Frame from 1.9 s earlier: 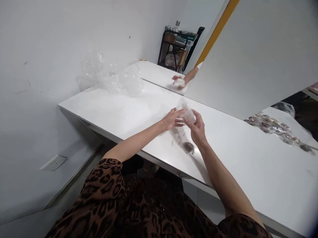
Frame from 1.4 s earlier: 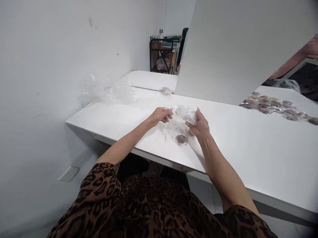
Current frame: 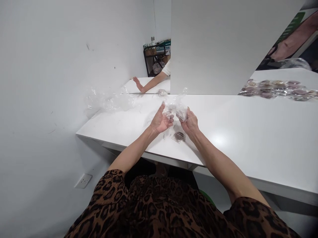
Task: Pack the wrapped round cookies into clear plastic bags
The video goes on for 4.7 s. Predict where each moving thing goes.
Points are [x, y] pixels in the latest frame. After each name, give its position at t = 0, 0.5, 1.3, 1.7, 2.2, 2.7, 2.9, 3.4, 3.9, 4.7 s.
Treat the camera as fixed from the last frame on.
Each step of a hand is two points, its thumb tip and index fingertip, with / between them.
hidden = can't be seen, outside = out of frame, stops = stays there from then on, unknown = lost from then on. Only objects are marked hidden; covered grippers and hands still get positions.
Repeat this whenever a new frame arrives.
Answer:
clear plastic bag: [176, 112] [175, 115] [178, 106] [180, 100] [182, 92] [178, 109] [177, 108] [173, 98] [175, 109] [181, 109]
grey-brown wrapped cookie: hidden hidden [187, 105] [191, 102] [193, 93] hidden hidden hidden hidden hidden
yellow patterned wrapped cookie: hidden hidden [177, 113] [181, 114] [186, 107] hidden hidden hidden hidden hidden
left hand: [168, 103]/[172, 111] [167, 111]/[163, 108] [172, 93]/[172, 96] [178, 112]/[172, 104] [175, 106]/[172, 102] [171, 106]/[173, 102] [173, 104]/[175, 101] [175, 93]/[177, 91] [185, 85]/[182, 91] [170, 69]/[173, 82]

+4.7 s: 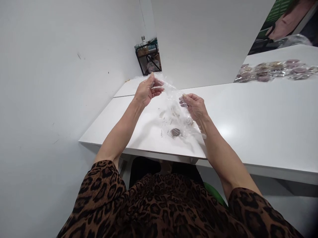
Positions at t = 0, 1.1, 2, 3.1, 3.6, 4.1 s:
clear plastic bag: [173, 106] [158, 111] [163, 62] [193, 86] [173, 63] [154, 91]
left hand: [156, 67]/[162, 80] [161, 95]/[154, 84] [163, 26]/[171, 20] [183, 92]/[177, 96] [163, 85]/[163, 88] [158, 100]/[162, 94]
right hand: [183, 96]/[184, 98] [185, 94]/[184, 100] [181, 100]/[188, 85] [195, 91]/[192, 90] [182, 96]/[184, 96] [168, 108]/[169, 106]

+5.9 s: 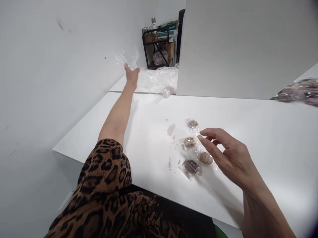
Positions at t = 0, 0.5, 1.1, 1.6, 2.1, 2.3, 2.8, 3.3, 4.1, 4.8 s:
clear plastic bag: [168, 91] [167, 90] [211, 136] [196, 144] [174, 135] [197, 117] [166, 127] [165, 141] [177, 147] [205, 76]
pink wrapped cookie: hidden hidden hidden hidden hidden [194, 120] [183, 117] hidden hidden hidden
right hand: [202, 140]/[199, 137] [200, 137]/[198, 137] [210, 127]/[206, 123] [216, 125]/[216, 120] [193, 136]/[201, 115] [231, 97]/[237, 89] [192, 120]/[203, 108] [182, 159]/[182, 152] [202, 136]/[201, 135] unknown

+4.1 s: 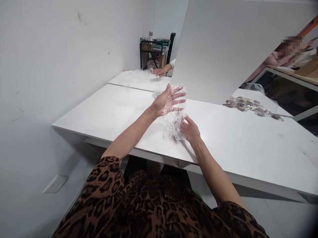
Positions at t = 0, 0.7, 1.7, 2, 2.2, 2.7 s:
clear plastic bag: [174, 114] [191, 72] [120, 68] [127, 100] [135, 93] [135, 93]
left hand: [172, 81]/[184, 87] [166, 30]/[196, 33] [81, 53]/[95, 45] [111, 98]/[110, 100] [122, 103]/[119, 103] unknown

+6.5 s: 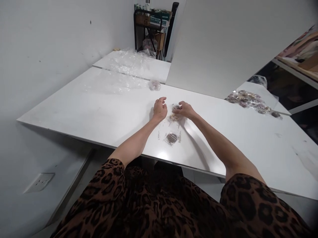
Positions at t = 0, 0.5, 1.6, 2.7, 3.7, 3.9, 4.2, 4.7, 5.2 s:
clear plastic bag: [155, 85] [155, 85] [155, 85] [155, 85] [152, 91] [154, 98] [172, 109] [188, 108] [178, 112]
dark striped wrapped cookie: [172, 138] [172, 138] [178, 134] [248, 98] hidden hidden hidden hidden hidden
left hand: [163, 105]/[167, 98] [174, 117]/[171, 110] [176, 106]/[172, 105] [188, 115]/[188, 123] [178, 103]/[181, 111] [170, 100]/[170, 99] [175, 101]/[165, 98] [168, 96]/[177, 97] [162, 89]/[176, 93]
right hand: [172, 112]/[177, 107] [181, 112]/[188, 111] [172, 136]/[179, 133] [258, 91]/[256, 91] [154, 92]/[158, 93] [159, 95]/[165, 97] [175, 109]/[181, 108] [202, 106]/[190, 109] [195, 110]/[188, 110]

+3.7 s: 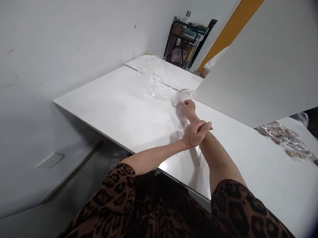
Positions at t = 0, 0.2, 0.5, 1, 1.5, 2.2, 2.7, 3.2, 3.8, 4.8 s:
clear plastic bag: [178, 100] [180, 109] [200, 126] [221, 131] [211, 134] [207, 138] [237, 159] [234, 147] [215, 143] [252, 155]
olive wrapped cookie: hidden hidden hidden hidden hidden hidden [222, 155] [219, 148] [216, 145] [243, 151]
purple wrapped cookie: hidden hidden hidden hidden hidden hidden [211, 160] [203, 154] [196, 143] [215, 147]
left hand: [211, 123]/[211, 131] [200, 116]/[200, 115] [205, 118]/[191, 112] [198, 111]/[207, 115] [196, 104]/[210, 111] [195, 106]/[205, 117] [209, 128]/[203, 132] unknown
right hand: [180, 102]/[183, 104] [186, 107]/[191, 110] [204, 127]/[209, 128] [239, 133]/[219, 131] [229, 135]/[217, 132] [210, 147]/[209, 141] [263, 138]/[260, 142] [271, 133]/[266, 135] [233, 155]/[235, 148] [238, 153]/[236, 148]

